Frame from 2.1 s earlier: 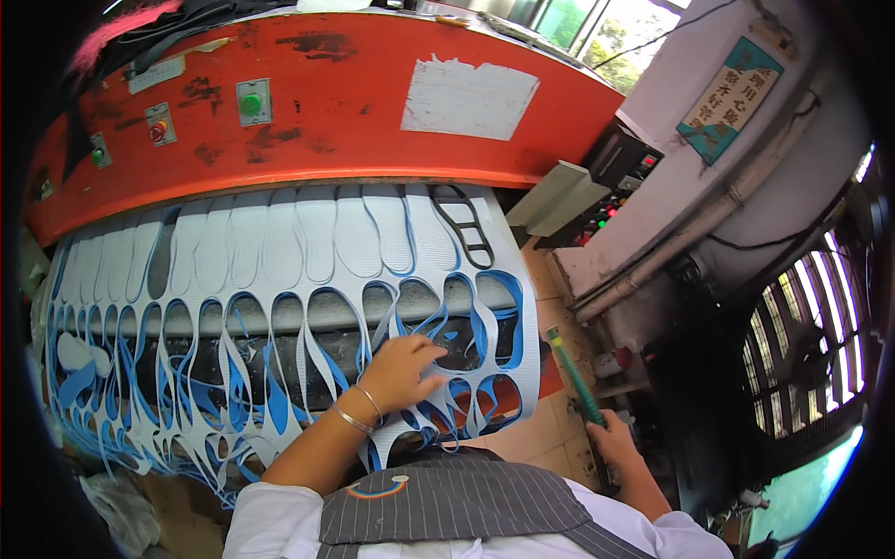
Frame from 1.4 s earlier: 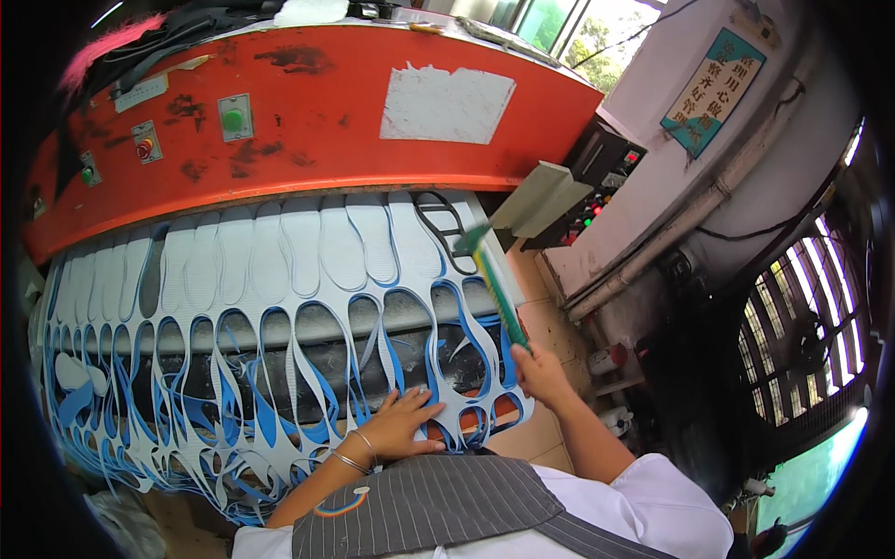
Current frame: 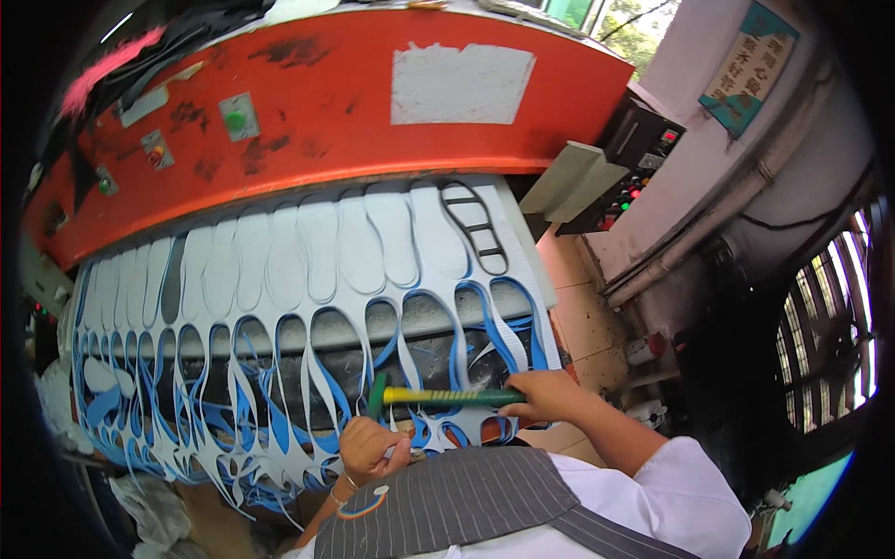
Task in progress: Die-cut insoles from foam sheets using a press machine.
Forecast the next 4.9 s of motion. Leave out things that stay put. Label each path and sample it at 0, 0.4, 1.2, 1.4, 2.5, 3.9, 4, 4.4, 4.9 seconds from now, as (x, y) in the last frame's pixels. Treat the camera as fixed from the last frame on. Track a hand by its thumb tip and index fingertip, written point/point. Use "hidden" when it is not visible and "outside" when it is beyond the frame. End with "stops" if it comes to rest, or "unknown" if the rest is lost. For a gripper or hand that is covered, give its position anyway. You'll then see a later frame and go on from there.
green and yellow hammer: (445, 398) (464, 403) stops
black insole-shaped cutting die: (474, 226) (444, 225) (474, 227) (493, 223) (322, 402) (355, 430) stops
stack of white and blue insoles: hidden hidden hidden hidden hidden (395, 232) (395, 228) (329, 222) (367, 235)
left hand: (408, 442)/(403, 442) (436, 333)/(436, 304) (461, 333)/(455, 300) (472, 332)/(467, 299) (319, 418)/(288, 380) (406, 255)/(417, 244) (401, 255)/(411, 244) (329, 186)/(326, 182) (357, 194)/(359, 198)
right hand: (502, 415)/(513, 393) (439, 261)/(458, 240) (485, 277)/(489, 244) (501, 257)/(502, 230) (338, 463)/(316, 397) (455, 196)/(425, 220) (452, 189)/(427, 214) (375, 222)/(392, 230) (383, 231)/(398, 220)

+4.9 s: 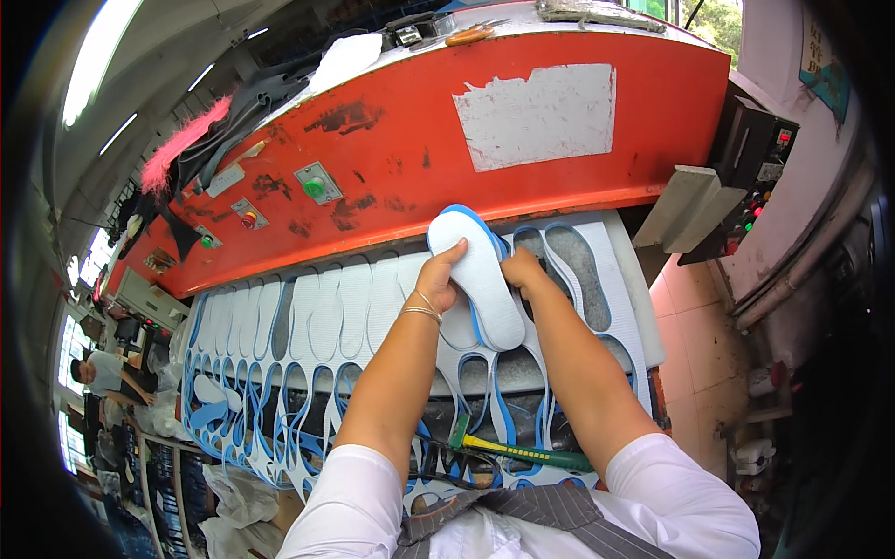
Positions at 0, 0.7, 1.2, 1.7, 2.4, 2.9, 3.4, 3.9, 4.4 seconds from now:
stack of white and blue insoles: (477, 277) (446, 243) (435, 281) (437, 277) (345, 306) (416, 282) (329, 334) (321, 315) (304, 301)
left hand: (465, 238)/(470, 238) (436, 206)/(400, 170) (452, 305)/(493, 291) (456, 302)/(483, 289) (347, 319)/(345, 296) (408, 258)/(419, 248) (335, 353)/(350, 321) (330, 338)/(342, 328) (287, 278)/(308, 269)
right hand: (498, 267)/(515, 255) (533, 243)/(541, 244) (489, 253)/(500, 278) (506, 250)/(516, 257) (438, 273)/(449, 276) (473, 256)/(439, 266) (405, 279)/(429, 288) (395, 251)/(424, 250) (375, 286)/(389, 288)

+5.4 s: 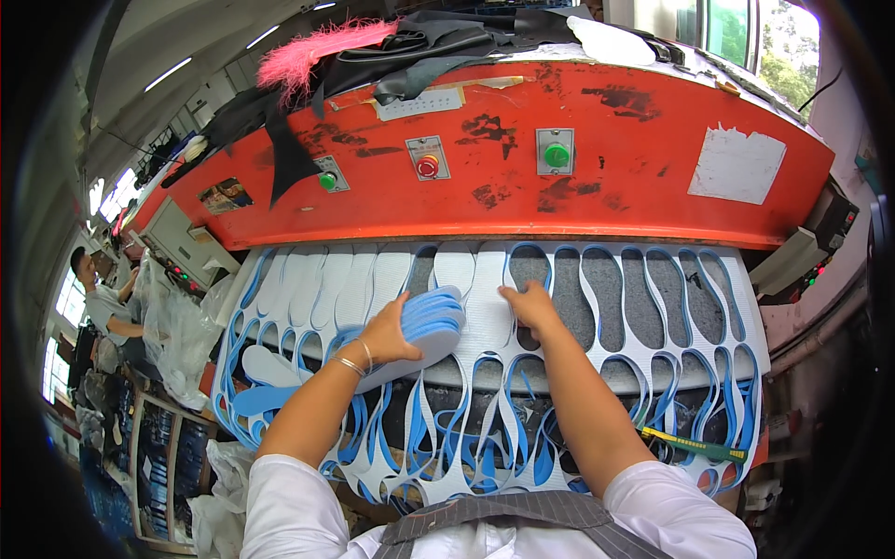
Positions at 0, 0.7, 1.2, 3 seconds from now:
stack of white and blue insoles: (403, 335) (418, 343) (428, 293) (234, 464)
left hand: (422, 345)/(408, 276) (425, 377)/(443, 338) (408, 271)/(439, 259) (232, 478)/(239, 453)
right hand: (512, 284)/(533, 279) (480, 251)/(500, 257) (476, 265)/(472, 269) (481, 262)/(493, 244)

